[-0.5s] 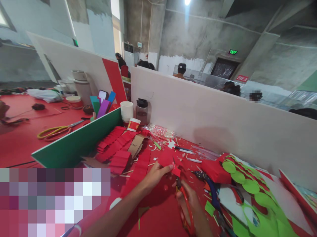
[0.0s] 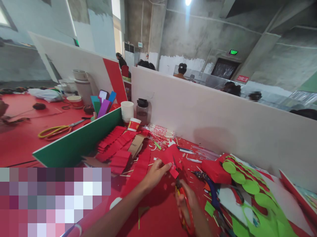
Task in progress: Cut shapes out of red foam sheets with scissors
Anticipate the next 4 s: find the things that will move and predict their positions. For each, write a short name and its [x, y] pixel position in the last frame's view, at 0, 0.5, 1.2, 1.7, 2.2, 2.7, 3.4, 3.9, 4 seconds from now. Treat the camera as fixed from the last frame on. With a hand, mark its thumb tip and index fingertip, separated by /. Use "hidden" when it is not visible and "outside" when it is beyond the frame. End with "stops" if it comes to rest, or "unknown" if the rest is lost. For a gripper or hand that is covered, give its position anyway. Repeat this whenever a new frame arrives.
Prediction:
red foam piece: [171, 159] [171, 160] [171, 159] [171, 160] [172, 161] [172, 161] [179, 163] stops
left hand: [175, 162]/[167, 171] [174, 162]/[168, 171] [174, 162]/[167, 170] [174, 162]/[169, 169] [174, 165]/[169, 170] [175, 165]/[171, 170] [172, 160]/[169, 164] [171, 161]/[170, 157] [172, 162]/[170, 157]

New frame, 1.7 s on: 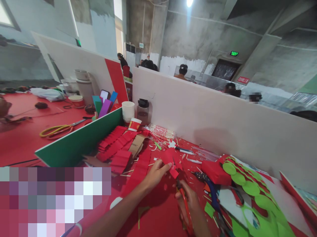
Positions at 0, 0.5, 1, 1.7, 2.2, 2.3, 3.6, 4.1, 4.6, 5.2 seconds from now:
red foam piece: [171, 160] [172, 161] [172, 161] [179, 164] [180, 163] [180, 163] [176, 165] stops
left hand: [174, 162]/[169, 169] [174, 165]/[169, 170] [175, 166]/[171, 171] [172, 161]/[170, 164] [172, 162]/[170, 157] [172, 162]/[170, 157] [169, 158]/[167, 160] [170, 160]/[171, 156] [171, 159]/[165, 161] [171, 159]/[167, 165]
right hand: [174, 191]/[170, 186] [179, 197]/[170, 182] [176, 192]/[170, 186] [177, 192]/[172, 191] [177, 194]/[175, 184] [177, 193]/[176, 184] [175, 194]/[177, 181] [179, 192]/[177, 178] stops

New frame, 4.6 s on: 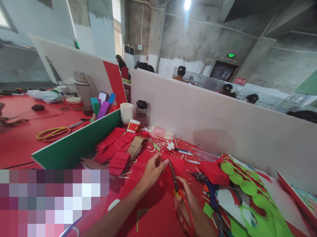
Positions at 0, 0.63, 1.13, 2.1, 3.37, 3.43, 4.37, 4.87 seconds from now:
left hand: [169, 160]/[164, 162] [170, 160]/[166, 166] [170, 160]/[167, 166] stops
right hand: [176, 192]/[174, 179] [178, 193]/[173, 179] [180, 198]/[171, 180] unknown

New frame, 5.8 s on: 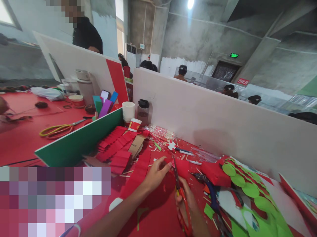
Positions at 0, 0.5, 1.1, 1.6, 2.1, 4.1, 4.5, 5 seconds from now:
left hand: [173, 162]/[169, 169] [173, 162]/[170, 169] [177, 166]/[173, 174] [175, 166]/[171, 178] [175, 166]/[171, 178] [175, 165]/[169, 174] stops
right hand: [174, 195]/[173, 178] [174, 194]/[173, 184] [176, 192]/[176, 185] [176, 191]/[175, 184] [176, 192]/[175, 184] [175, 192]/[176, 177] [180, 194]/[175, 179] [181, 200]/[173, 178]

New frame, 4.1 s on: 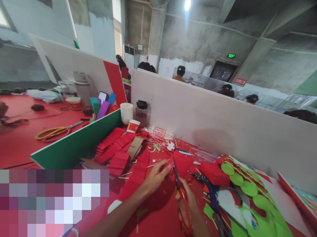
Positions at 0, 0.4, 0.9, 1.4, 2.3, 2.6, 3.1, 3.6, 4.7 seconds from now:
red foam piece: [179, 164] [179, 164] [179, 165] [179, 165] [176, 168] [173, 169] [172, 169] stops
left hand: [174, 165]/[168, 175] [174, 166]/[169, 174] [174, 168]/[169, 176] [174, 169]/[170, 177] [170, 163]/[167, 162] [169, 161]/[166, 157] [169, 159]/[163, 162] stops
right hand: [174, 193]/[175, 178] [179, 194]/[174, 179] [180, 200]/[172, 179] [177, 193]/[174, 178] [176, 192]/[172, 187] [174, 194]/[171, 188] [175, 196]/[171, 187] [175, 199]/[170, 186] [179, 197]/[177, 176]

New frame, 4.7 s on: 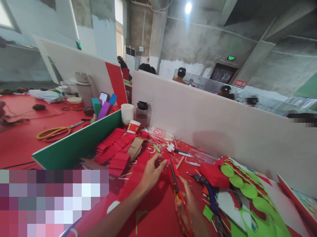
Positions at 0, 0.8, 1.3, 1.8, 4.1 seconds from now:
left hand: [168, 161]/[164, 164] [170, 162]/[165, 164] [169, 164]/[165, 160] [170, 164]/[167, 161] [172, 166]/[167, 161]

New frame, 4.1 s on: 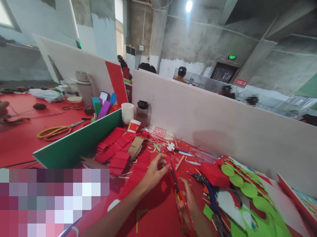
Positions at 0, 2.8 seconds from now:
left hand: [172, 165]/[167, 160] [174, 166]/[170, 171]

